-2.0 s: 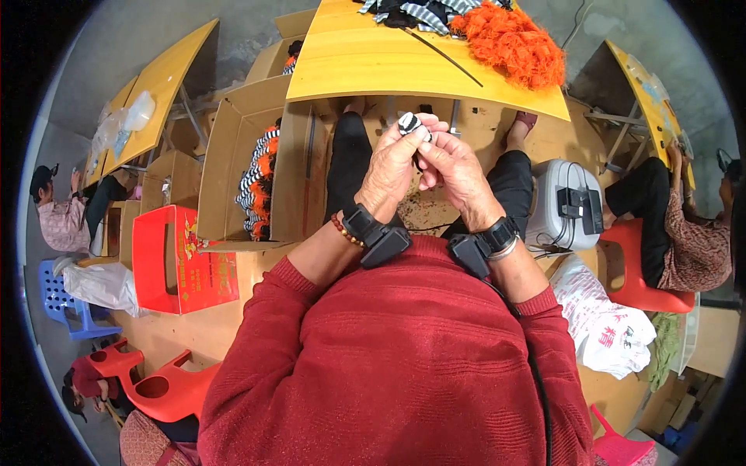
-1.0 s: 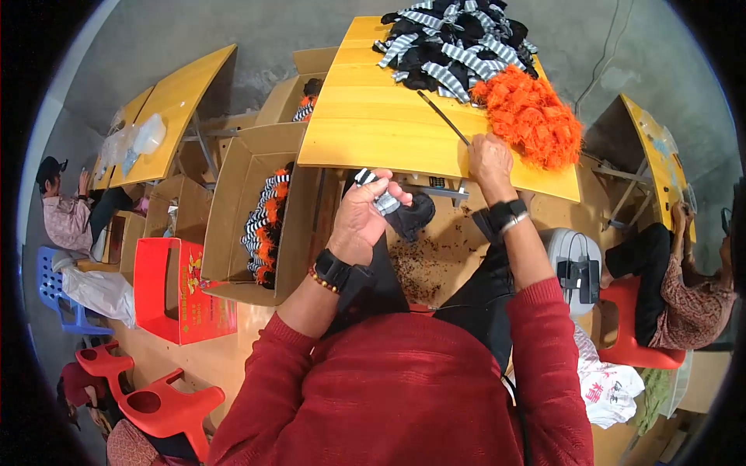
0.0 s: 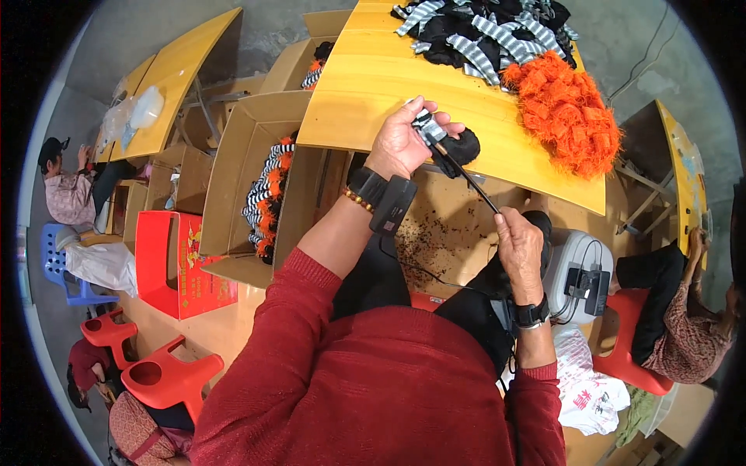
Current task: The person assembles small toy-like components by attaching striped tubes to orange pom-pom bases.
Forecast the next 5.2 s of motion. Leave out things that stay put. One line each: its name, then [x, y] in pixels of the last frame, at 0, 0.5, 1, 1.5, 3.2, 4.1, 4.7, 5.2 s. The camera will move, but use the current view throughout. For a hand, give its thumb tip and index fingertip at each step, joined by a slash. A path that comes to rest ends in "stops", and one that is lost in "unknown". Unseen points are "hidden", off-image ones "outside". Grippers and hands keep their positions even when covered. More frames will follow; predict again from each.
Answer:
black-and-white striped fabric tube with black foot: [437, 135] [446, 151] [436, 161] [428, 160] [415, 160] [389, 146] [398, 151] [424, 156]
thin black rod: [471, 182] [469, 187] [459, 196] [468, 204] [446, 206] [449, 217] [449, 213] [439, 190]
left hand: [418, 98]/[431, 105] [439, 119]/[446, 128] [419, 112]/[437, 111] [423, 115]/[427, 115] [402, 109]/[416, 129] [369, 100]/[385, 123] [390, 109]/[407, 134] [440, 146]/[448, 171]
right hand: [500, 216]/[503, 216] [486, 215]/[491, 217] [470, 217]/[472, 228] [490, 231]/[499, 241] [461, 230]/[464, 249] [479, 256]/[485, 267] [476, 247]/[485, 260] [446, 226]/[444, 243]

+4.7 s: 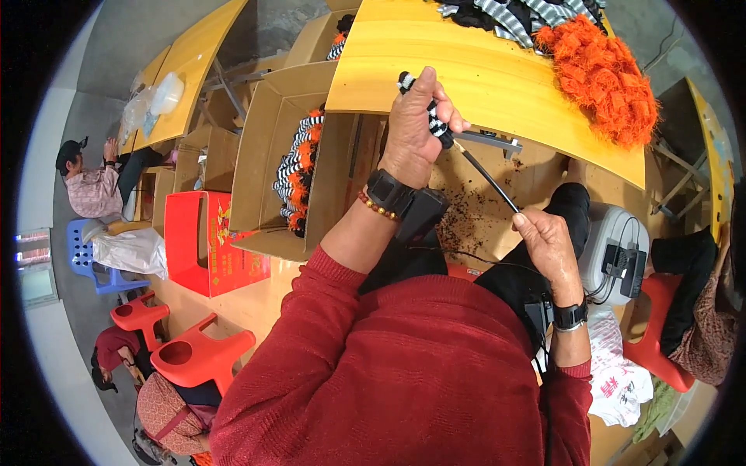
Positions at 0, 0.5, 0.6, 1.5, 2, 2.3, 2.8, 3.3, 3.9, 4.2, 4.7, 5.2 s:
black-and-white striped fabric tube with black foot: [431, 114] [458, 119] [457, 124] [440, 131] [450, 132] [435, 127] [447, 141] [451, 149] [440, 153] [449, 146] [454, 142] [465, 153]
thin black rod: [487, 177] [476, 153] [476, 157] [468, 176] [473, 174] [468, 173] [479, 179] [479, 181] [475, 185] [466, 172] hidden hidden
left hand: [419, 71]/[439, 96] [475, 109]/[484, 135] [483, 122]/[491, 148] [423, 95]/[444, 109] [432, 103]/[461, 123] [425, 101]/[449, 122] [444, 109]/[456, 141] [459, 123]/[461, 159] [406, 94]/[435, 104] [434, 104]/[457, 119] [465, 127]/[478, 145] [469, 133]/[484, 155]
right hand: [515, 216]/[524, 231] [484, 193]/[482, 212] [486, 190]/[482, 210] [482, 204]/[481, 221] [478, 190]/[474, 211] [480, 202]/[478, 220] [485, 203]/[488, 221] [488, 205]/[495, 219] [488, 213]/[497, 223] [476, 199]/[477, 215] [480, 198]/[478, 214] [489, 204]/[485, 221]

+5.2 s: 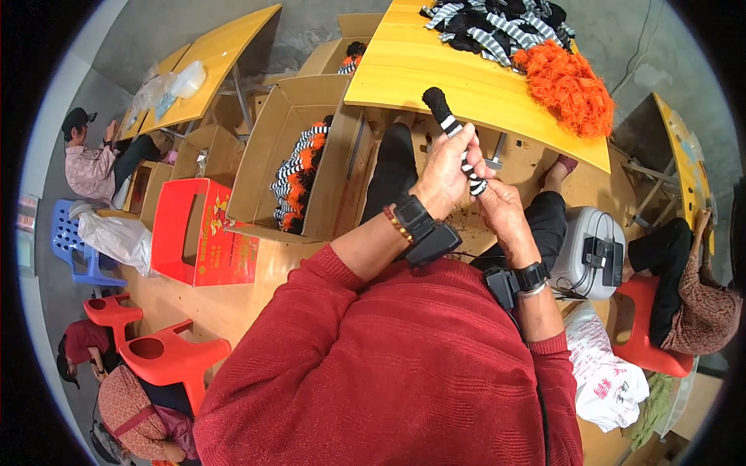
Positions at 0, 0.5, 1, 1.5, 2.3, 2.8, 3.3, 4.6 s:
black-and-white striped fabric tube with black foot: [457, 137] [456, 137] [447, 142] [452, 145] [461, 149] [458, 146] [462, 148] [485, 151]
left hand: [461, 119]/[473, 138] [451, 109]/[461, 128] [426, 90]/[443, 100] [443, 98]/[458, 115] [436, 92]/[461, 105] [438, 89]/[456, 107] [424, 94]/[453, 103] [474, 116]/[475, 114]
right hand: [477, 182]/[474, 200] [472, 180]/[471, 198] [479, 196]/[478, 212] [478, 191]/[476, 202] [486, 195]/[483, 211] [482, 189]/[480, 204] [489, 196]/[484, 213] [507, 204]/[503, 218]

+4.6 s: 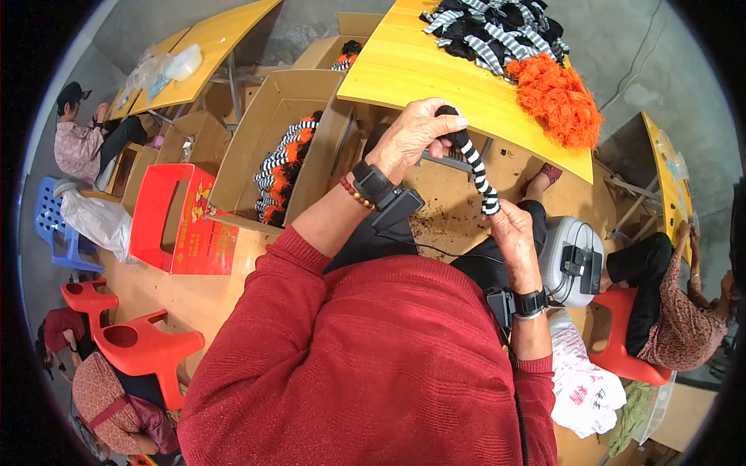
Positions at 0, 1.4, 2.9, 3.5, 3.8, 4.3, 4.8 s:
black-and-white striped fabric tube with black foot: [471, 154] [469, 149] [456, 165] [474, 169] [459, 178] [468, 168] [476, 155]
left hand: [463, 119]/[464, 117] [447, 89]/[458, 102] [438, 106]/[447, 119] [449, 125]/[450, 131] [448, 129]/[449, 136] [444, 141]/[456, 138] [480, 125]/[479, 141]
right hand: [489, 207]/[484, 221] [483, 198]/[476, 213] [464, 197]/[459, 211] [496, 207]/[497, 219] [498, 214]/[507, 228] [492, 215]/[487, 234] [489, 199]/[480, 221]

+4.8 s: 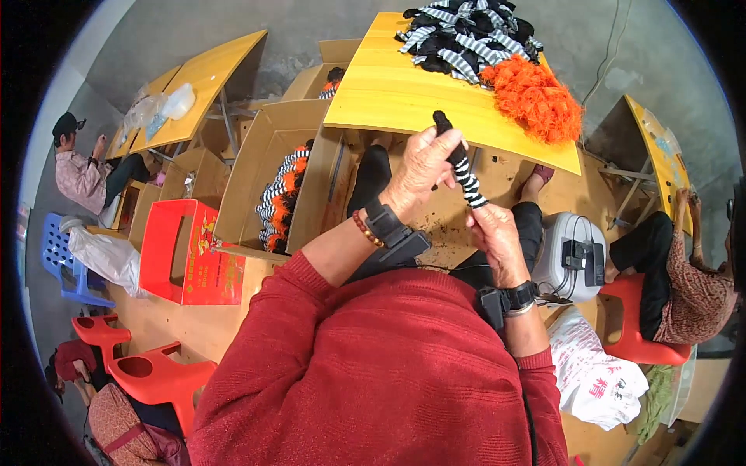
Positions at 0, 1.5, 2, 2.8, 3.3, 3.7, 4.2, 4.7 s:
black-and-white striped fabric tube with black foot: [459, 162] [471, 174] [453, 195] [374, 163] [385, 170] [389, 167] [426, 204] [428, 199]
thin black rod: hidden hidden hidden [483, 163] [478, 108] [459, 92] [470, 107] [470, 107]
left hand: [458, 133]/[460, 149] [404, 165]/[407, 160] [447, 186]/[443, 198] [354, 153]/[362, 168] [367, 162]/[375, 177] [375, 161]/[378, 177] [422, 193]/[411, 206] [408, 195]/[402, 201]
right hand: [477, 204]/[472, 226] [491, 217]/[487, 239] [480, 226]/[483, 243] [507, 198]/[509, 199] [499, 126]/[502, 130] [475, 112]/[483, 108] [422, 210]/[425, 213] [467, 208]/[470, 210]

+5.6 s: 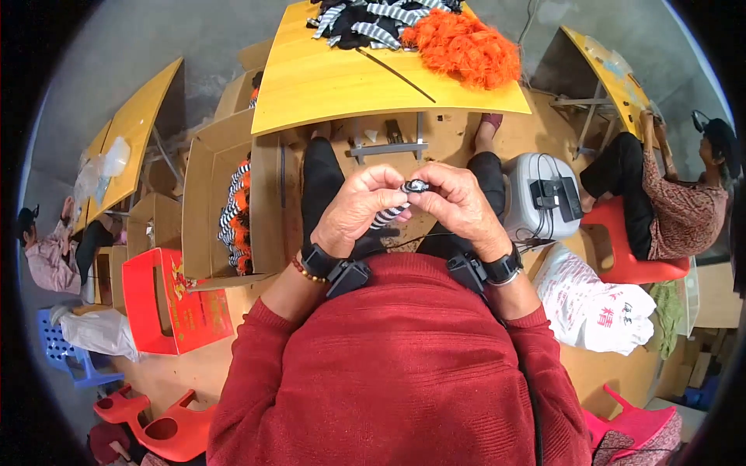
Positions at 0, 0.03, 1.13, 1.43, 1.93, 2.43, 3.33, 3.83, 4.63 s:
black-and-white striped fabric tube with black foot: [390, 211] [392, 211] [359, 195] [355, 201] [352, 199] [368, 164] [374, 206] [374, 216] [377, 218]
small orange fuzzy pom-pom piece: hidden hidden hidden hidden [439, 42] [407, 116] [394, 166] [397, 177] [390, 183]
left hand: [405, 194]/[407, 187] [406, 194]/[407, 187] [364, 179]/[367, 177] [359, 186]/[362, 182] [356, 182]/[361, 182] [375, 146]/[381, 136] [394, 186]/[394, 163] [396, 196]/[398, 186] [396, 198]/[400, 189]
right hand: [416, 194]/[414, 191] [417, 192]/[416, 189] [468, 35]/[470, 30] [453, 42]/[461, 36] [438, 44]/[445, 42] [425, 109]/[417, 114] [409, 170]/[399, 173] [408, 179]/[402, 182] [403, 178]/[402, 183]

